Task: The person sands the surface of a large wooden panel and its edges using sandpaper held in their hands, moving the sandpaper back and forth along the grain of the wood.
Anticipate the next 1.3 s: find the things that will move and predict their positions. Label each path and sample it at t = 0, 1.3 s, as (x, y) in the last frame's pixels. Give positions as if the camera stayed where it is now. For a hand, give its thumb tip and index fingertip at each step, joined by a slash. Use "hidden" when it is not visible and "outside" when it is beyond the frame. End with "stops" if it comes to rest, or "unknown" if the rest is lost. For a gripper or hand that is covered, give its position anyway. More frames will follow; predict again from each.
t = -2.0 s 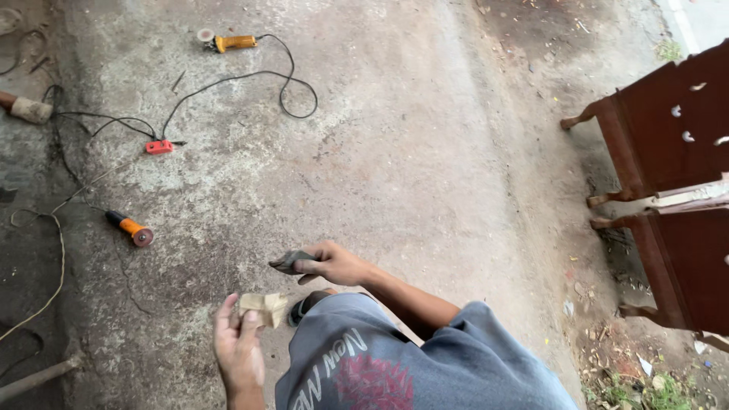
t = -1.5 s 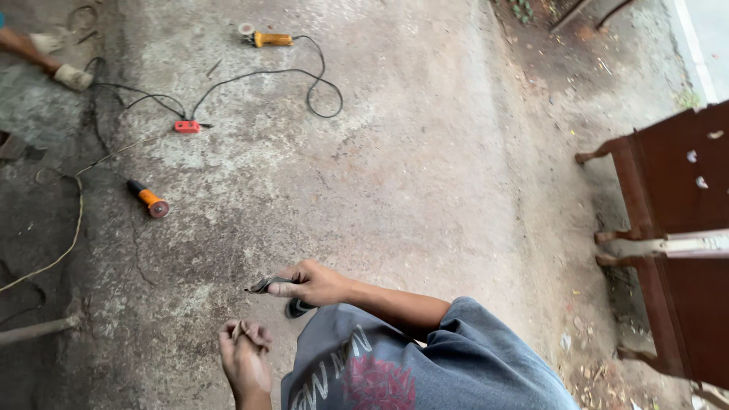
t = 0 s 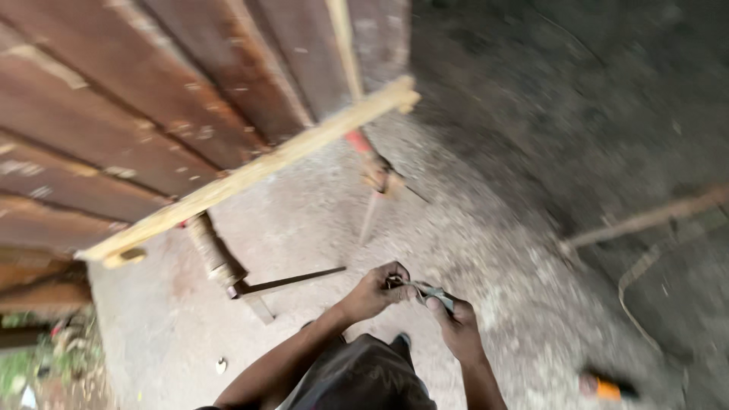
gray folded sandpaper: (433, 295) (241, 126)
left hand: (409, 287)/(404, 282) (220, 122)/(222, 127)
right hand: (428, 297)/(421, 289) (252, 119)/(238, 124)

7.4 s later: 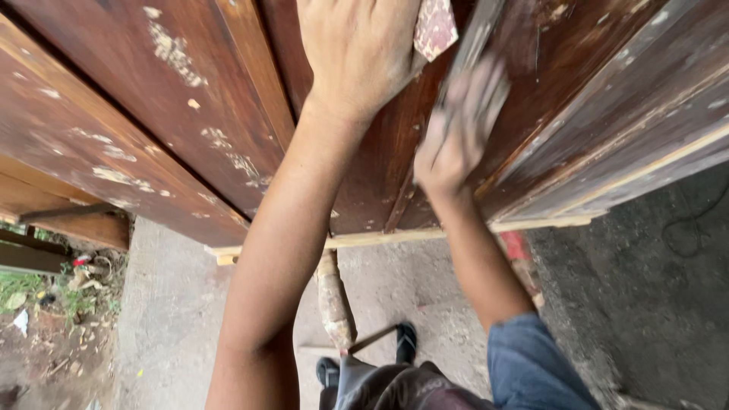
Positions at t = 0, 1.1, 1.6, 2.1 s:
gray folded sandpaper: (473, 91) (473, 89) (494, 40) (489, 44)
right hand: (439, 122)/(462, 83) (440, 97)/(465, 53) (463, 57)/(492, 12) (469, 51)/(491, 3)

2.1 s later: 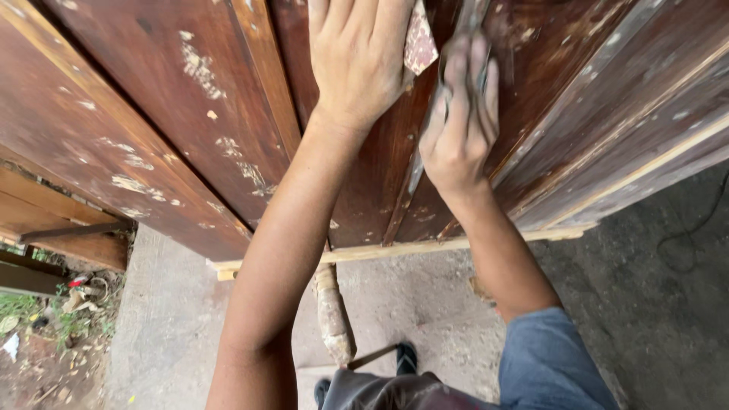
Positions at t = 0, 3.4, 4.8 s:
gray folded sandpaper: (467, 71) (446, 300) (408, 396)
right hand: (451, 76)/(467, 38) (452, 291)/(447, 290) (412, 396)/(411, 376)

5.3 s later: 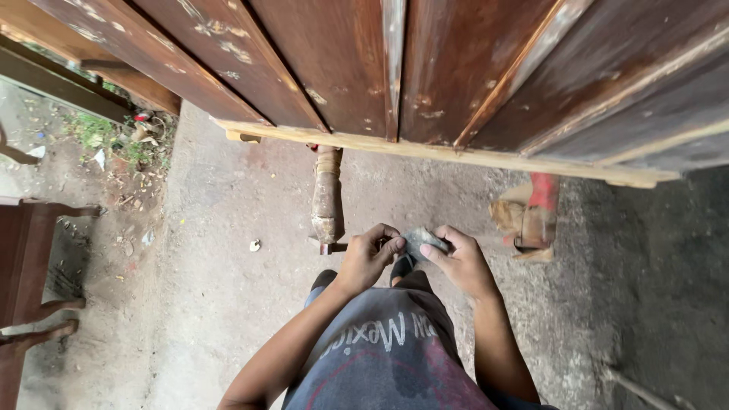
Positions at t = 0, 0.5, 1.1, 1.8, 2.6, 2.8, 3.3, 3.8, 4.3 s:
gray folded sandpaper: (423, 243) (442, 217) (425, 217) (407, 217) (429, 218) (429, 222) (409, 245) (411, 207) (576, 27)
left hand: (402, 239)/(399, 239) (420, 212)/(418, 203) (390, 233)/(387, 219) (390, 219)/(389, 212) (413, 216)/(410, 213) (410, 223)/(407, 217) (393, 247)/(392, 232) (385, 189)/(384, 179) outside
right hand: (424, 248)/(426, 238) (435, 226)/(439, 212) (386, 219)/(385, 212) (436, 216)/(432, 209) (529, 224)/(546, 220) (497, 215)/(499, 208) (391, 229)/(391, 223) (415, 226)/(407, 187) (562, 33)/outside

